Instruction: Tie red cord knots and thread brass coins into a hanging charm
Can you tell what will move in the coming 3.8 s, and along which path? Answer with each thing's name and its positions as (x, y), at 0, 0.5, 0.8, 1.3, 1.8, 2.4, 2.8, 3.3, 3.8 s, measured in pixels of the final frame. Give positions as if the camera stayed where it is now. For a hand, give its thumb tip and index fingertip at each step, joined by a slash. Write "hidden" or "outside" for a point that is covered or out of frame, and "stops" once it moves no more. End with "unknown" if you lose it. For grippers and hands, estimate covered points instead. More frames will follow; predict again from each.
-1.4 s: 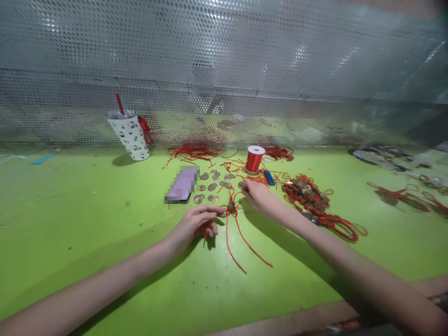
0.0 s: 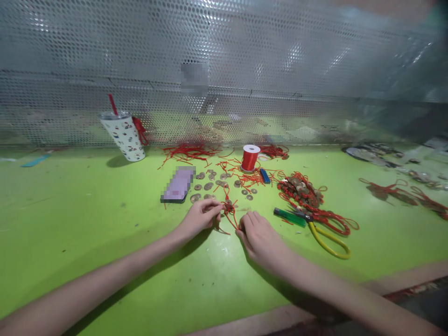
left hand: (228, 206)/(225, 211) (235, 216)/(236, 220) (231, 218)/(236, 220) (228, 218)/(233, 219) (227, 218)/(231, 217) (228, 222)/(233, 219) (228, 220)/(231, 216) (229, 219)/(226, 220) (229, 226)/(230, 228)
right hand: (240, 229)/(240, 233) (235, 216)/(234, 223) (235, 217)/(234, 218) (236, 205)/(235, 214) (228, 220)/(238, 228) (229, 215)/(233, 225) (230, 217)/(231, 224) (230, 214)/(235, 226) (230, 212)/(238, 225)

